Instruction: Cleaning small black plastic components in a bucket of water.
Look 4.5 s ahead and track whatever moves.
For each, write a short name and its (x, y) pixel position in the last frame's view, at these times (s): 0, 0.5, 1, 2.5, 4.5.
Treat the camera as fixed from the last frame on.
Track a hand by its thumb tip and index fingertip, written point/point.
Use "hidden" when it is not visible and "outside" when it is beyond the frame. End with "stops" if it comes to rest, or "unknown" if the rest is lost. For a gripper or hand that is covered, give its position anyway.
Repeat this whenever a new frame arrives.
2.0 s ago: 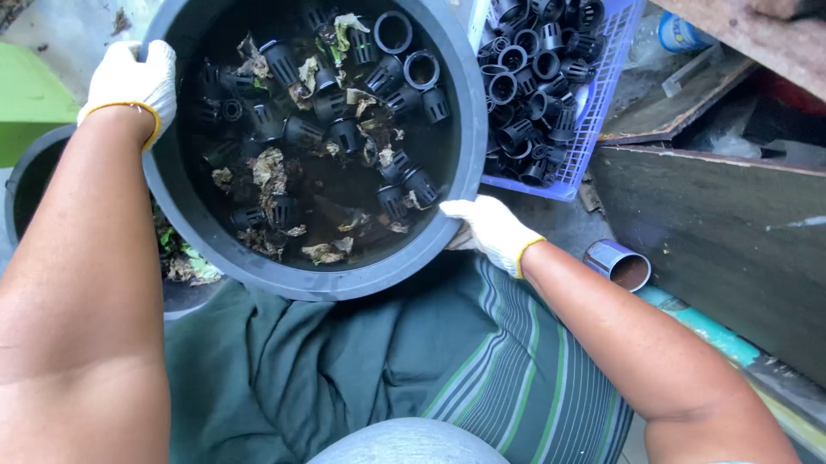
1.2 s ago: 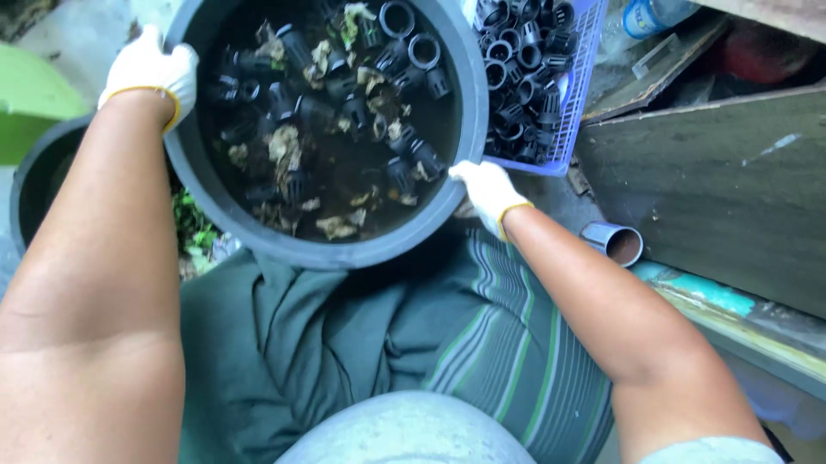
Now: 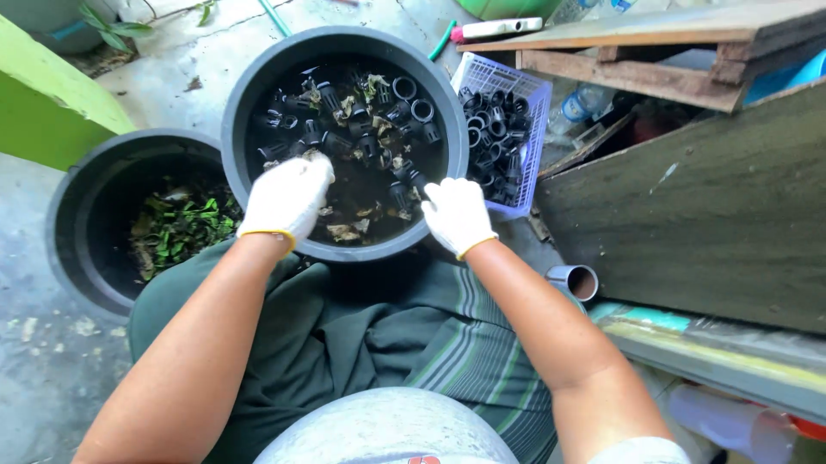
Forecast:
black slotted plastic net pot: (401, 195) (401, 195) (384, 211) (341, 191) hidden
left hand: (319, 160)/(325, 190) (338, 208)/(334, 216) (325, 192)/(325, 213) (346, 195)/(341, 196) (266, 164)/(256, 175)
right hand: (422, 209)/(431, 204) (402, 194)/(400, 188) (403, 214)/(403, 214) (355, 174)/(360, 182) (381, 201)/(378, 185)

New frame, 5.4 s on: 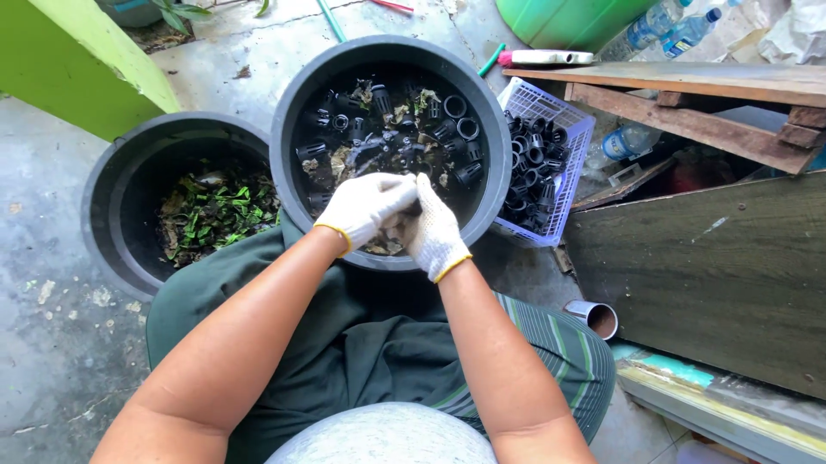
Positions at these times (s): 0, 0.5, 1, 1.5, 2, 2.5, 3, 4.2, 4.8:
black slotted plastic net pot: (408, 204) (410, 212) (405, 207) (398, 193) (397, 209) (385, 213) (417, 205) (427, 209) (406, 198)
left hand: (415, 196)/(409, 180) (419, 200)/(421, 199) (404, 189)/(397, 203) (391, 188)/(396, 174) (400, 186)/(399, 202) (374, 207)/(371, 202) (369, 174)/(364, 164) (377, 183)/(373, 157) (418, 209)/(416, 174)
right hand: (422, 178)/(400, 182) (431, 182)/(404, 185) (423, 184)/(393, 200) (398, 205)/(403, 209) (389, 218)/(395, 220) (383, 228)/(394, 228) (433, 215)/(438, 216) (429, 208)/(438, 216) (423, 193)/(422, 198)

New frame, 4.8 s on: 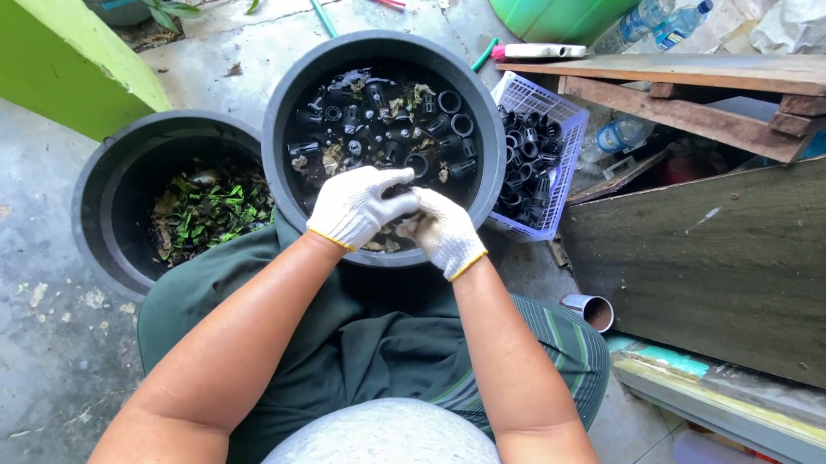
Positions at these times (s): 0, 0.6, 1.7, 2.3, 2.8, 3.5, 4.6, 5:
black slotted plastic net pot: (399, 196) (403, 194) (401, 199) (404, 191) (396, 205) (415, 201) (402, 186) (397, 183)
left hand: (411, 206)/(408, 171) (406, 190)/(405, 168) (389, 178)/(403, 173) (385, 167)/(386, 187) (395, 189)/(395, 191) (338, 151)/(343, 137) (383, 168)/(394, 172) (382, 184)/(390, 166)
right hand: (416, 191)/(415, 196) (422, 195)/(414, 192) (420, 193)/(407, 189) (407, 200)/(405, 197) (392, 216)/(395, 208) (413, 203)/(423, 211) (420, 193)/(412, 191) (398, 204)/(402, 198)

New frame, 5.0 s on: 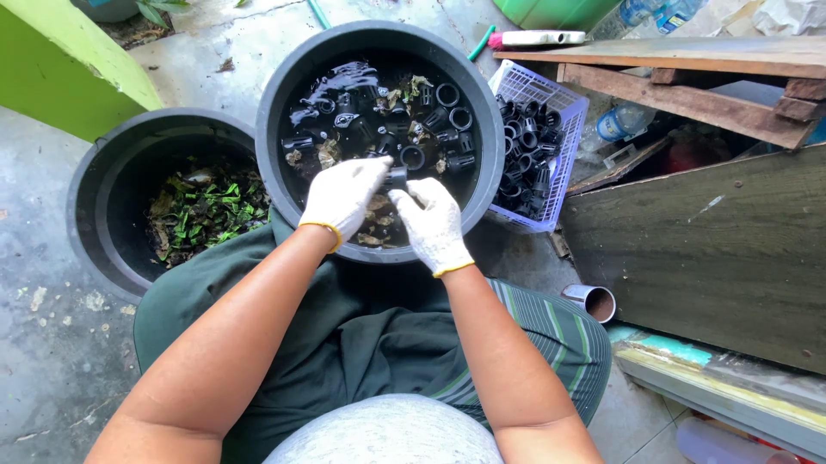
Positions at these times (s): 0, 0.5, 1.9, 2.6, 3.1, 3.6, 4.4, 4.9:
black slotted plastic net pot: (394, 178) (402, 177) (413, 211) (407, 186) (412, 180) (418, 211) (414, 190) (400, 189)
left hand: (378, 180)/(386, 161) (381, 166)/(397, 156) (373, 171)/(356, 138) (405, 194)/(397, 159) (388, 175)/(383, 142) (362, 159)/(348, 124) (376, 167)/(376, 143) (413, 203)/(408, 149)
right hand: (395, 200)/(399, 193) (416, 189)/(409, 187) (426, 208)/(435, 214) (430, 191)/(423, 195) (430, 184)/(427, 182) (426, 217)/(432, 217) (438, 195)/(426, 190) (427, 193)/(419, 197)

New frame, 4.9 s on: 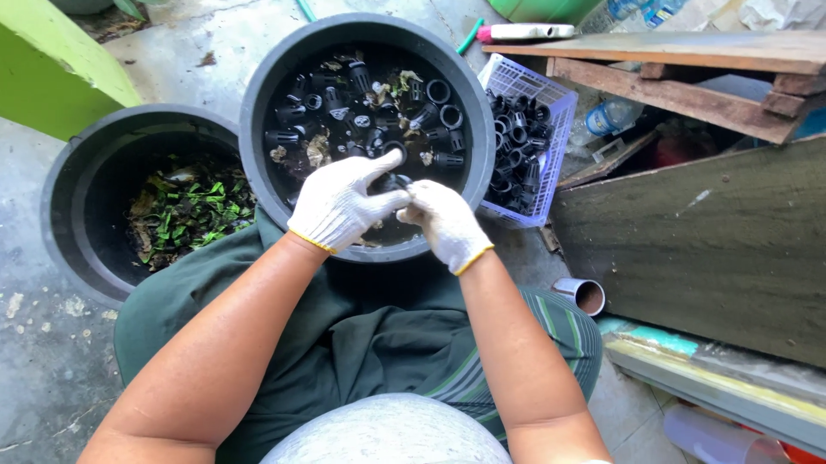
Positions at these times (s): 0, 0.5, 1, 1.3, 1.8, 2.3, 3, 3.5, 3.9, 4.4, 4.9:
black slotted plastic net pot: (392, 186) (396, 184) (409, 172) (395, 188) (406, 180) (397, 185) (373, 167) (382, 190) (375, 184) (365, 174) (369, 175)
left hand: (406, 199)/(400, 145) (387, 176)/(384, 167) (385, 167)/(377, 141) (379, 177)/(373, 182) (378, 180)/(380, 166) (377, 194)/(379, 192) (348, 136)/(376, 136) (377, 158)/(387, 168) (363, 151)/(380, 163) (346, 143)/(365, 154) (340, 158)/(345, 160)
right hand: (419, 189)/(412, 193) (403, 185)/(401, 184) (431, 182)/(425, 180) (416, 193)/(410, 189) (427, 190)/(421, 185) (414, 197)/(416, 191) (396, 214)/(399, 192) (399, 213)/(393, 206) (400, 210)/(392, 196) (409, 205)/(408, 189) (193, 183)/(150, 160)

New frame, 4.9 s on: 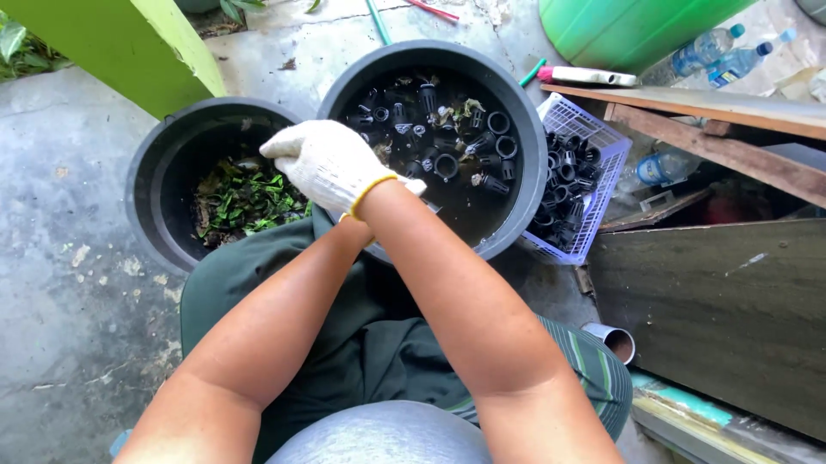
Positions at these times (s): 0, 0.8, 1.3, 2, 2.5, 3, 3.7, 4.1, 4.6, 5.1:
black slotted plastic net pot: (434, 182) (436, 184) (452, 199) (485, 219) (588, 192) hidden hidden hidden hidden hidden
black slotted plastic net pot: (445, 165) (445, 165) (445, 165) (445, 165) (445, 165) (453, 168) (460, 179) (471, 180) (457, 186) (450, 203)
green leaf sprig with roots: hidden hidden hidden hidden hidden hidden (435, 175) (443, 178) (434, 157) (433, 182)
left hand: (402, 162)/(405, 166) (424, 168)/(429, 166) (416, 165)/(420, 150) (410, 160)/(411, 147) (413, 155)/(416, 142) (418, 156)/(419, 144) (427, 187)/(425, 153) (449, 193)/(449, 161) (448, 198)/(435, 182) (440, 208)/(432, 202)
right hand: (285, 160)/(254, 132) (438, 200)/(457, 175) (472, 205)/(475, 187) (507, 218)/(502, 209) (598, 206)/(600, 199) (453, 192)/(459, 180) (474, 184)/(471, 181) (475, 194)/(473, 189) (461, 204)/(462, 194) (465, 209)/(489, 182)

